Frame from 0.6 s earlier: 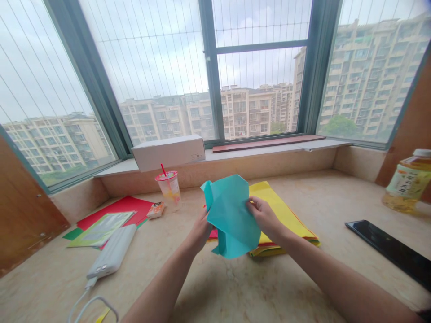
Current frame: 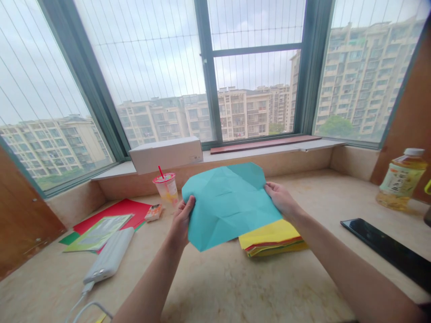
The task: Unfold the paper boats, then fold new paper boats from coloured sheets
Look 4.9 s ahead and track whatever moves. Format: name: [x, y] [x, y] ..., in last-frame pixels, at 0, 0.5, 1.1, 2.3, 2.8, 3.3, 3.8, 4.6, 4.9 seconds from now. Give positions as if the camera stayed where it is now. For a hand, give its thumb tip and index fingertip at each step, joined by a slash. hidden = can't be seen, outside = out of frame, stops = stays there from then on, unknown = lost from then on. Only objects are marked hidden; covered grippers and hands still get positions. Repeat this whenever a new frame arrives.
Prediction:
turquoise paper sheet: [230, 203] [244, 217] [243, 224] [241, 192] [234, 182] [229, 177] [243, 195] [253, 200] [247, 201]
left hand: [199, 198]/[203, 197] [211, 207]/[214, 199] [204, 200]/[208, 203] [206, 203]/[211, 210] [207, 203]/[208, 210] [201, 198]/[202, 206] [205, 202]/[204, 210] [228, 224]/[232, 216] [237, 232]/[239, 221]
right hand: [262, 185]/[258, 188] [270, 188]/[265, 196] [268, 183]/[263, 190] [270, 182]/[266, 184] [267, 186]/[260, 187] [262, 190]/[261, 193] [281, 176]/[274, 171] [281, 180]/[278, 195] [274, 192]/[269, 197]

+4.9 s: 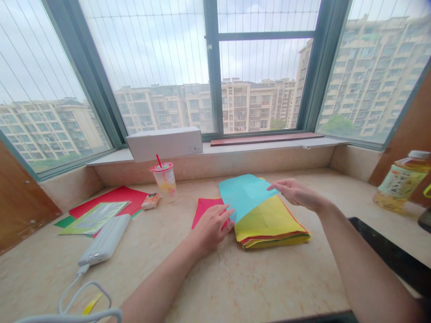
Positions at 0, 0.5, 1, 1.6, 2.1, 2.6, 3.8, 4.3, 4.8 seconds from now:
turquoise paper sheet: [245, 194] [246, 197] [248, 197] [258, 205] [260, 207] [260, 208] [258, 202] [243, 200] [232, 191]
small red paper square: [207, 209] [207, 209] [207, 209] [207, 209] [207, 209] [207, 209] [214, 207] [202, 201] [199, 201]
stack of large coloured sheets: [269, 222] [269, 222] [269, 222] [269, 222] [269, 222] [269, 222] [268, 233] [254, 231] [245, 214]
stack of small paper squares: [212, 231] [212, 231] [212, 231] [212, 231] [212, 231] [212, 231] [224, 224] [211, 219] [204, 217]
left hand: [233, 224]/[235, 213] [237, 229]/[237, 222] unknown
right hand: [273, 186]/[267, 191] [274, 182]/[269, 188] [268, 195]/[266, 195] [280, 209]/[280, 206] [277, 200]/[280, 203] [276, 200]/[278, 201] [273, 194]/[272, 187] [263, 193]/[261, 193] [254, 187]/[251, 186]

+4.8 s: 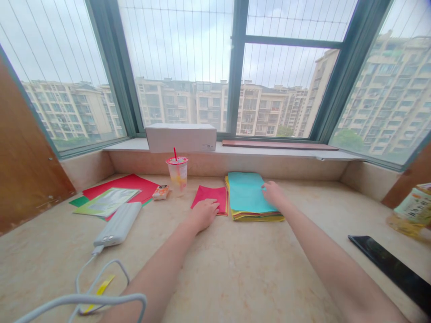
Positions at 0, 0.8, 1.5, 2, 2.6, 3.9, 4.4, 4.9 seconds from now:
turquoise paper sheet: [249, 192] [259, 189] stops
small red paper square: [210, 197] [215, 198] [213, 198] [212, 192] [219, 188] [252, 219] [254, 224] [266, 227]
stack of large coloured sheets: [255, 216] [236, 184] stops
stack of small paper squares: [220, 214] [218, 199] stops
left hand: [218, 209]/[220, 208] [209, 200]/[209, 197] [216, 211]/[212, 208] [211, 203]/[211, 209] [211, 186]/[212, 188] [241, 206]/[245, 202] [236, 205]/[236, 205] [242, 204]/[239, 203]
right hand: [264, 191]/[260, 189] [279, 203]/[272, 201] [279, 204]/[272, 202] [276, 205]/[269, 204] [270, 206]/[264, 204] [268, 206]/[261, 196] [274, 212]/[267, 210] [278, 211]/[271, 215]

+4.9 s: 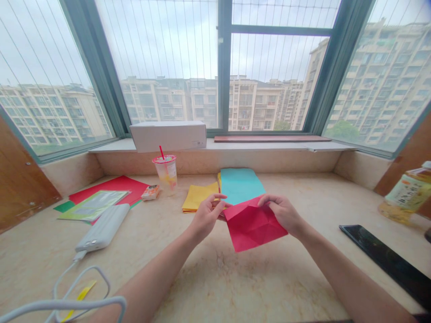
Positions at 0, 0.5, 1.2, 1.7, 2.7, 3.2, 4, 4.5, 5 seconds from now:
small red paper square: [254, 223] [251, 231] [241, 227] [245, 215] [236, 212] [239, 205] [243, 230] [241, 232] [239, 233]
left hand: [229, 201]/[227, 200] [243, 221]/[240, 227] [240, 213]/[244, 218] [243, 217]/[243, 216] [240, 211]/[239, 208] [231, 201]/[234, 206] [249, 228]/[250, 227] [248, 221]/[249, 228] [248, 219]/[249, 221]
right hand: [266, 206]/[259, 210] [262, 204]/[257, 206] [249, 212]/[247, 210] [251, 207]/[251, 198] [244, 222]/[234, 212] [250, 207]/[250, 193] [249, 211]/[247, 195] [245, 215]/[243, 207] [246, 222]/[234, 212]

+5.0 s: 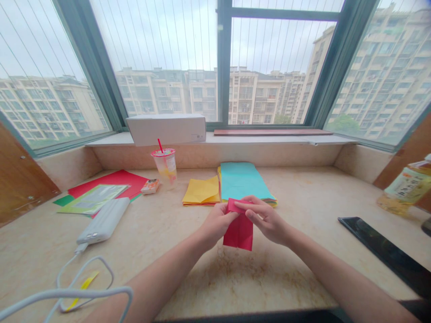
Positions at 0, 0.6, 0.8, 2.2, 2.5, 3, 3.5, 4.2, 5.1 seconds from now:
small red paper square: [239, 225] [243, 224] [238, 215] [242, 209] [245, 202] [246, 199] [247, 198] [245, 200] [242, 205]
left hand: [248, 212]/[249, 214] [248, 210]/[249, 210] [239, 202]/[241, 200] [247, 209]/[244, 207] [248, 211]/[243, 204] [240, 202]/[231, 199] [243, 206]/[237, 201] [240, 204]/[242, 206] [238, 201]/[238, 204]
right hand: [246, 215]/[234, 205] [249, 207]/[246, 207] [253, 210]/[239, 211] [249, 203]/[245, 199] [252, 198]/[251, 194] [250, 201]/[247, 194] [250, 201]/[247, 193] [249, 202]/[245, 197] [247, 206]/[244, 199]

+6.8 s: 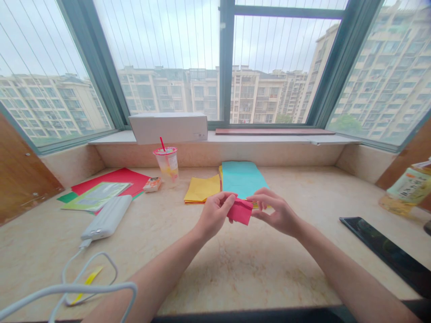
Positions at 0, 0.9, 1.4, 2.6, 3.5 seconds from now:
right hand: [252, 214]/[247, 202] [253, 220]/[241, 204] [254, 209]/[243, 204] [246, 216]/[240, 197] [249, 204]/[244, 190]

